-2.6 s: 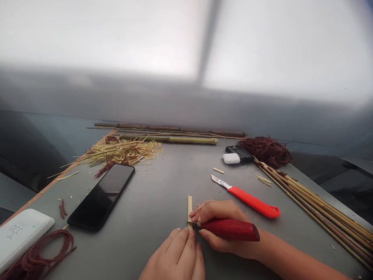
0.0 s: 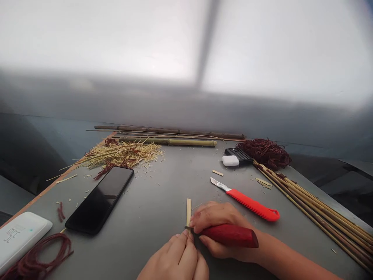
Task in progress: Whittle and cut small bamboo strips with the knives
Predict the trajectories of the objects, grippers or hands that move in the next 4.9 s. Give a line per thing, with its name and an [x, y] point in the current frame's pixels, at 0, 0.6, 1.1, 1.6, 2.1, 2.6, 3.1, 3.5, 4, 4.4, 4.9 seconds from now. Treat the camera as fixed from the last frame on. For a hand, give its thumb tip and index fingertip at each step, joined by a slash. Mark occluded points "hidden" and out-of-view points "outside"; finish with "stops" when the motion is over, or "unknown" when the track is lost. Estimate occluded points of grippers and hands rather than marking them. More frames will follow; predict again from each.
left hand: [187, 247]/[196, 249] [187, 251]/[198, 249] [186, 252]/[197, 248] [187, 255]/[197, 250] [186, 256]/[198, 251] [187, 252]/[198, 250] stops
right hand: [199, 240]/[193, 240] [198, 236]/[194, 240] [197, 237]/[193, 239] [195, 238]/[192, 239] [196, 243]/[191, 238] [198, 239]/[195, 241] [197, 239]/[196, 240] [194, 248]/[193, 243] [194, 245]/[193, 241] [194, 245]/[193, 243] [194, 248]/[192, 245]

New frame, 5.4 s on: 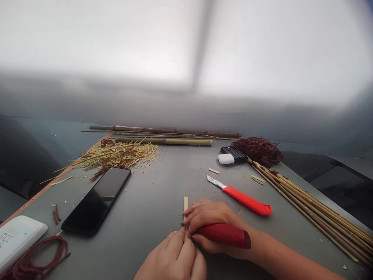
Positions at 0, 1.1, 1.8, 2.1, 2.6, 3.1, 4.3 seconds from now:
dark red wooden-handled carving knife: [219, 233] [221, 233] [226, 231] [227, 230] [221, 234] [220, 234] [226, 234]
right hand: [193, 243]/[192, 242] [196, 238]/[192, 240] [197, 235]/[192, 239] [197, 236]/[195, 239] [195, 241]/[193, 241] [196, 240]/[192, 241] [194, 237]/[193, 239]

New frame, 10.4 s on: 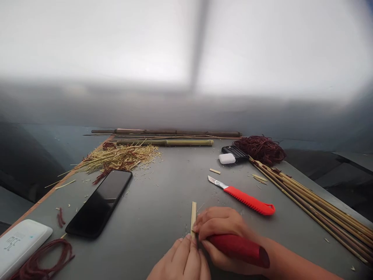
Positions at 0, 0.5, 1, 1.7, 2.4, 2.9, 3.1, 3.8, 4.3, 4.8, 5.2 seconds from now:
dark red wooden-handled carving knife: [233, 247] [229, 244] [229, 247] [236, 244] [235, 237] [230, 237] [230, 235] [229, 238] [229, 244] [229, 237] [227, 234]
right hand: [199, 241]/[198, 248] [198, 244]/[197, 248] [199, 243]/[198, 249] [205, 239]/[202, 249] [202, 239]/[200, 243] [203, 240]/[198, 241] [203, 241]/[198, 240] [201, 245]/[197, 242] [200, 247]/[197, 247] [200, 241]/[197, 246] [199, 238]/[196, 245]

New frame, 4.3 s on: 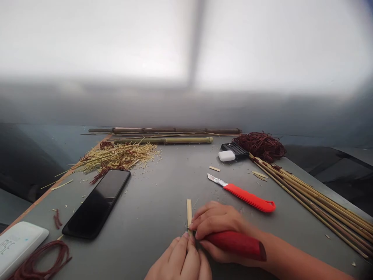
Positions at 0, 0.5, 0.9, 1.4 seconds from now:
dark red wooden-handled carving knife: [229, 242] [229, 236] [227, 232] [224, 234]
right hand: [200, 246]/[197, 246] [199, 240]/[196, 245] [199, 237]/[195, 243] [197, 240]/[193, 243]

